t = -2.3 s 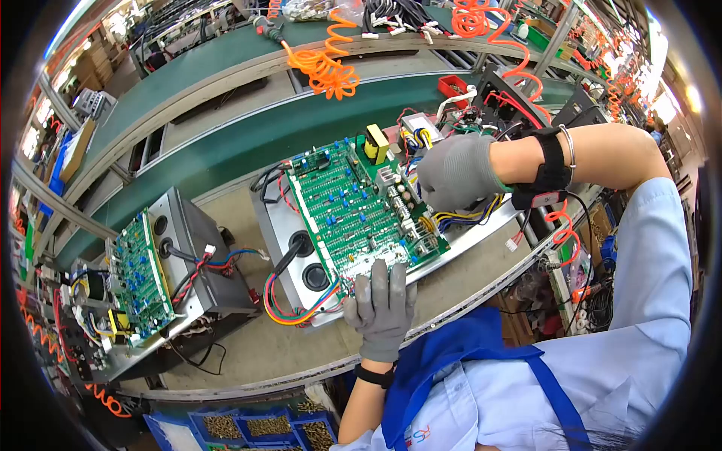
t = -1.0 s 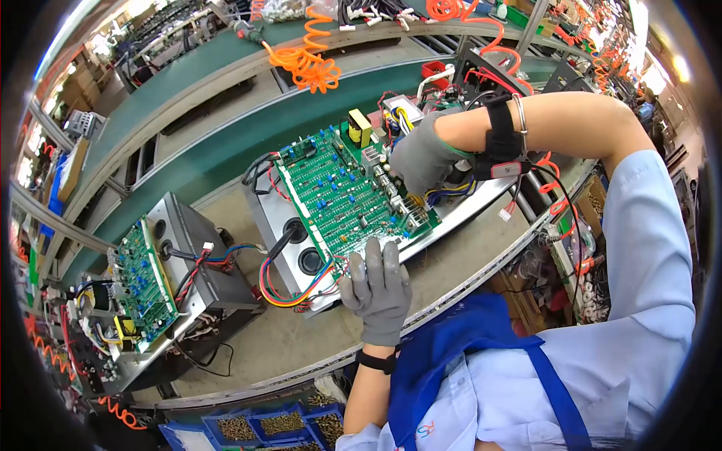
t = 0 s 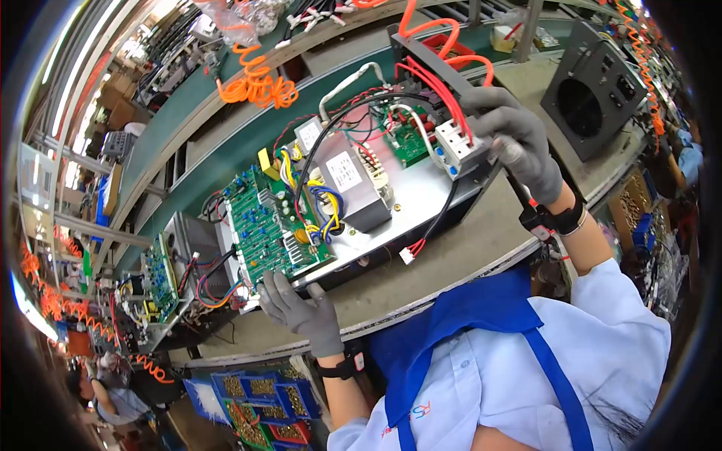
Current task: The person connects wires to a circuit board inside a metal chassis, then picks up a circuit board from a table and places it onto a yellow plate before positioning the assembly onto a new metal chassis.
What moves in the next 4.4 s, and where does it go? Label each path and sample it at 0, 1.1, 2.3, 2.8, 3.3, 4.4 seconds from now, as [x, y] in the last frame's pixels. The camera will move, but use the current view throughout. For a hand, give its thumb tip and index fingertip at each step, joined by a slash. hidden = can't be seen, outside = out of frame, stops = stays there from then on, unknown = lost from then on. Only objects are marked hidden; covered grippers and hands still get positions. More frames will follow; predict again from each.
metal chassis with large green circuit board: [350, 186] [296, 215] [311, 202] [336, 196] [362, 190] [362, 190]
metal chassis with large green circuit board: [169, 282] [153, 295] [151, 281] hidden hidden [163, 249]
left hand: [308, 286]/[280, 272] [190, 281]/[201, 287] [202, 286]/[195, 279] unknown
right hand: [497, 150]/[478, 134] [510, 122]/[483, 91] [505, 129]/[489, 98] unknown

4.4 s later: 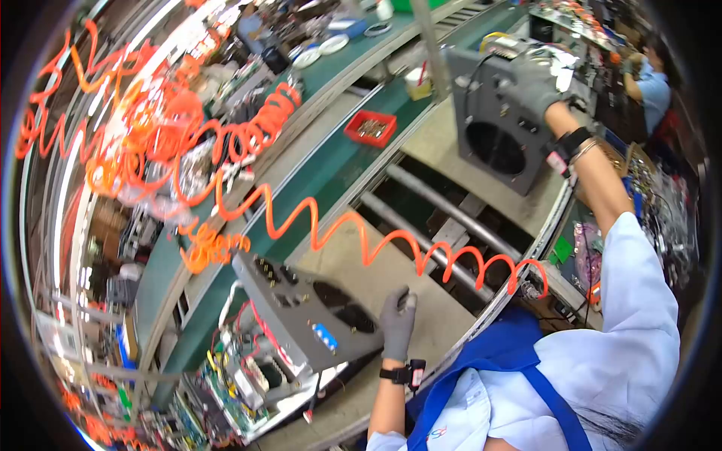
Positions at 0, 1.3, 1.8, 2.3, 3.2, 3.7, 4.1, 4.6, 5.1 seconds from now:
metal chassis with transformer and bare top plate: [513, 107] [500, 119] [499, 152] [509, 162] [459, 163] [473, 162] [461, 140] [447, 157] [444, 165]
left hand: [413, 299]/[406, 289] [414, 92]/[421, 99] [487, 188]/[488, 169] [560, 247]/[550, 211] [365, 182]/[342, 171] [424, 154]/[418, 145] [417, 254]/[416, 248] [403, 256]/[392, 249] [415, 286]/[405, 276]
right hand: [505, 83]/[516, 70] [515, 146]/[532, 130] [571, 143]/[583, 137] [592, 119]/[588, 119] [549, 223]/[590, 188] [572, 180]/[592, 149] [567, 94]/[571, 103] [561, 109]/[563, 115] [555, 110]/[554, 114]

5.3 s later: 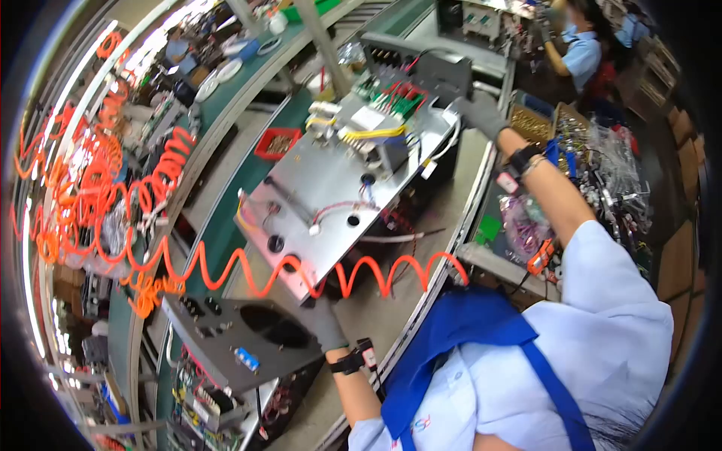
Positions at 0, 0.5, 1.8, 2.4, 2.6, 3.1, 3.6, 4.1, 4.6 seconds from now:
black cable with white connector: hidden hidden hidden [624, 258] [612, 272] [631, 236] [540, 168] [359, 47] [363, 89]
left hand: [319, 293]/[302, 288] [363, 287]/[366, 286] [395, 318]/[398, 323] [464, 255]/[464, 258] [467, 250]/[467, 253] [521, 236]/[517, 229] [513, 224]/[508, 216] [428, 269]/[419, 259] [417, 279]/[410, 269]
right hand: [457, 100]/[462, 100] [459, 53]/[447, 46] [594, 217]/[596, 220] [628, 268]/[627, 269] [615, 278]/[616, 283] [638, 237]/[635, 234] [551, 142]/[541, 144] [425, 70]/[420, 65] [425, 103]/[423, 97]

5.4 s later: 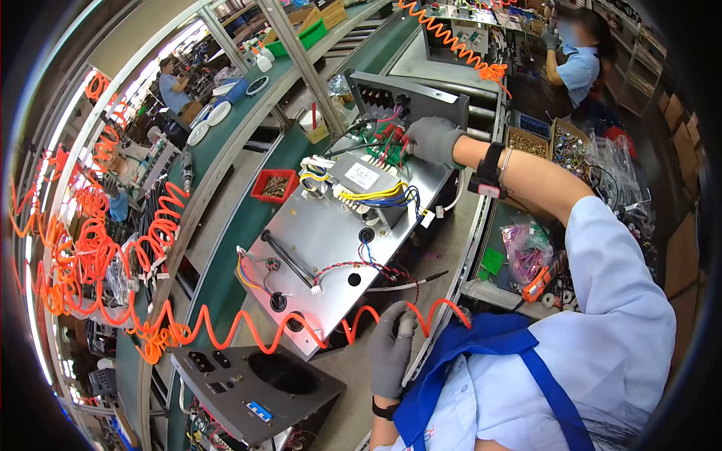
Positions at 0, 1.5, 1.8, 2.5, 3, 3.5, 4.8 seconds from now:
left hand: [408, 319]/[402, 306] outside outside outside unknown
right hand: [412, 151]/[417, 145] [435, 413]/[425, 417] [419, 419]/[409, 420] outside outside unknown

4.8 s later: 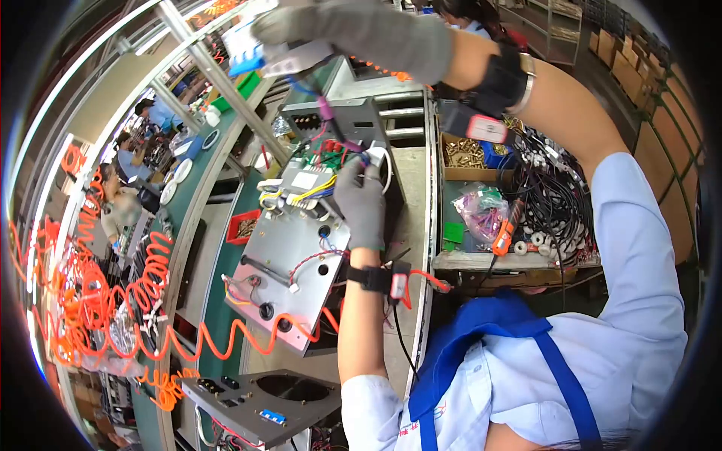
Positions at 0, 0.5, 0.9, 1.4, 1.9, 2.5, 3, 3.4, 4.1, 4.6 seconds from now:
white circuit breaker with red wires: [271, 47] [278, 64] [270, 100] [284, 102] [280, 105] [310, 52] [318, 42] [288, 87] [275, 107] [321, 136]
left hand: [368, 167]/[365, 160] [369, 146]/[356, 129] [372, 158]/[358, 142] [366, 137]/[358, 135] [343, 132]/[348, 137] [341, 131]/[339, 144] [352, 118]/[352, 125] [369, 129]/[375, 135] [376, 141]/[376, 145] [358, 150]/[349, 148]
right hand: [261, 32]/[260, 13] [303, 61]/[291, 34] [294, 99]/[282, 65] [272, 79]/[272, 88] [272, 72]/[272, 87] [313, 29]/[307, 38] [320, 31]/[331, 25] [301, 94]/[290, 62] [287, 120]/[273, 88] [328, 144]/[317, 115]

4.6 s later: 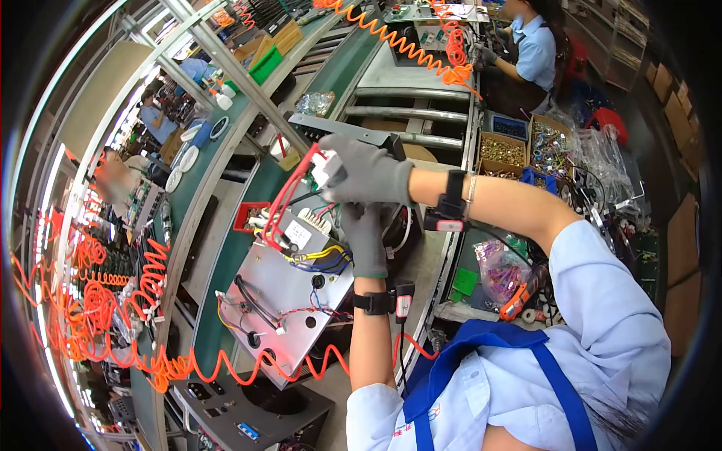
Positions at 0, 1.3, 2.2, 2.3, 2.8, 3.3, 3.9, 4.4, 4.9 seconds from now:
white circuit breaker with red wires: [328, 170] [343, 209] [359, 167] [363, 166] [373, 169] [373, 180] stops
red and black twisted wire: [310, 310] [310, 310] [310, 310] [310, 310] [310, 310] [310, 310] [290, 321] [241, 341] [202, 231]
left hand: [372, 194]/[362, 185] [350, 223]/[336, 184] [363, 180]/[340, 152] [364, 176]/[343, 151] [385, 177]/[353, 153] [399, 334]/[375, 320] [361, 427]/[351, 422] [302, 416]/[282, 406] [264, 357]/[240, 337]
right hand: [330, 197]/[323, 147] [366, 223]/[352, 190] [376, 178]/[377, 152] [378, 181]/[380, 155] [490, 275]/[488, 244] [451, 279]/[443, 254] [290, 336]/[276, 324] [239, 371]/[254, 362] [191, 195]/[187, 196]

